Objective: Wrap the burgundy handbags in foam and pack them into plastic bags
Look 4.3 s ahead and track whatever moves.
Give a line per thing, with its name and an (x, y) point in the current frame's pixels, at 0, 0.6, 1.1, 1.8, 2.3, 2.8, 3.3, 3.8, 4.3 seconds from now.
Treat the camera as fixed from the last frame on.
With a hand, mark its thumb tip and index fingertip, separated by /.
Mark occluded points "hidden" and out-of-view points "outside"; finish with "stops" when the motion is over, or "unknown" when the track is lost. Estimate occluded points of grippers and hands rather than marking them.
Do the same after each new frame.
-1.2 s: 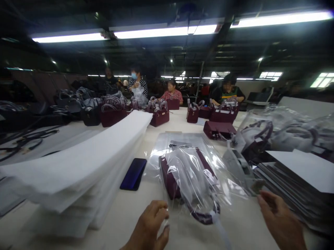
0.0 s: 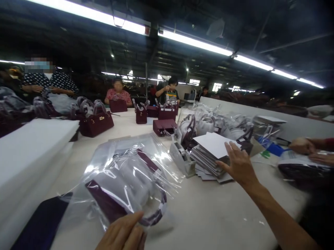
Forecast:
burgundy handbag in clear plastic bag: hidden (123, 190) (112, 193) hidden hidden (127, 189) stops
white cardboard sheet: (215, 144) (186, 169) (150, 199) (126, 181) stops
white cardboard sheet: hidden (211, 151) (211, 151) (211, 151) (214, 144) (216, 141) (218, 137) (234, 130) (203, 163)

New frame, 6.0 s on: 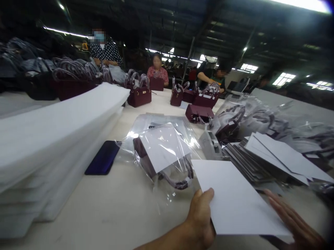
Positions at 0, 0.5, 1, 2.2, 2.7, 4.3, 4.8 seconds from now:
burgundy handbag in clear plastic bag: (163, 154) (163, 151) (163, 147) (161, 152) (161, 146) (161, 140) (158, 136)
white cardboard sheet: (164, 146) (164, 143) (165, 139) (164, 144) (163, 139) (159, 127) hidden
white cardboard sheet: (235, 197) (236, 233) (219, 232) (206, 204) (193, 189) (162, 163) (176, 179)
left hand: (213, 191)/(217, 189) (179, 186)/(182, 182) (175, 173)/(175, 173) (169, 181)/(178, 173) (164, 170)/(166, 170) (161, 151)/(163, 149) (153, 134)/(152, 135)
right hand: (269, 229)/(269, 206) (255, 241)/(249, 249) (241, 223)/(239, 229) (221, 212)/(217, 211) (207, 191)/(202, 195) (171, 158)/(167, 160) (189, 160)/(184, 162)

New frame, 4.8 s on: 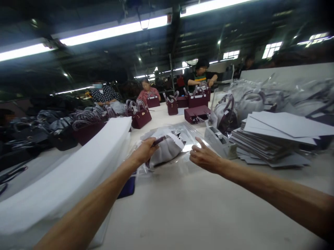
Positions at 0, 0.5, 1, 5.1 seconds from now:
burgundy handbag in clear plastic bag: (164, 147) (211, 177) hidden hidden
white cardboard sheet: (186, 177) (220, 200) hidden hidden
left hand: (158, 146)/(158, 147) (185, 155)/(183, 157) (209, 140)/(213, 140) (157, 242)/(162, 230)
right hand: (195, 158)/(192, 162) (244, 125)/(248, 130) unknown

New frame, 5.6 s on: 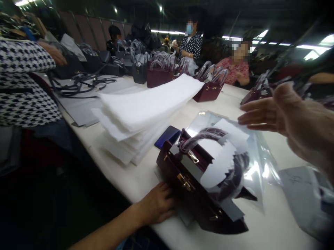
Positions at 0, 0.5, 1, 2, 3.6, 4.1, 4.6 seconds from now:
burgundy handbag with gold clasp: (204, 184) (204, 184) (204, 184) (204, 184) (198, 177) (197, 168) (212, 191)
white foam sheet: (230, 132) (229, 117) (228, 102) (215, 130) (164, 196) (215, 184) (234, 141)

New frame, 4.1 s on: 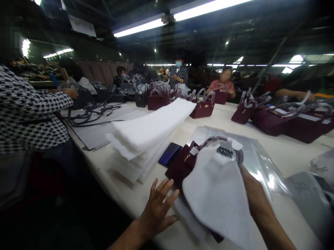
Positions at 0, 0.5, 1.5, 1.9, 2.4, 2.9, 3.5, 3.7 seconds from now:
burgundy handbag with gold clasp: (201, 181) (218, 203) (208, 186) stops
white foam sheet: (219, 194) (231, 152) (232, 151) (209, 199) (210, 177) (213, 172) (205, 173) (207, 175)
left hand: (178, 213)/(177, 194) (194, 210)/(194, 210) (244, 146)/(240, 138) (239, 180)/(242, 179) (219, 204)/(230, 201) (220, 197)/(226, 195) (220, 191)/(222, 193) (218, 194)/(223, 192)
right hand: (228, 174)/(229, 165) (226, 172)/(226, 172) unknown

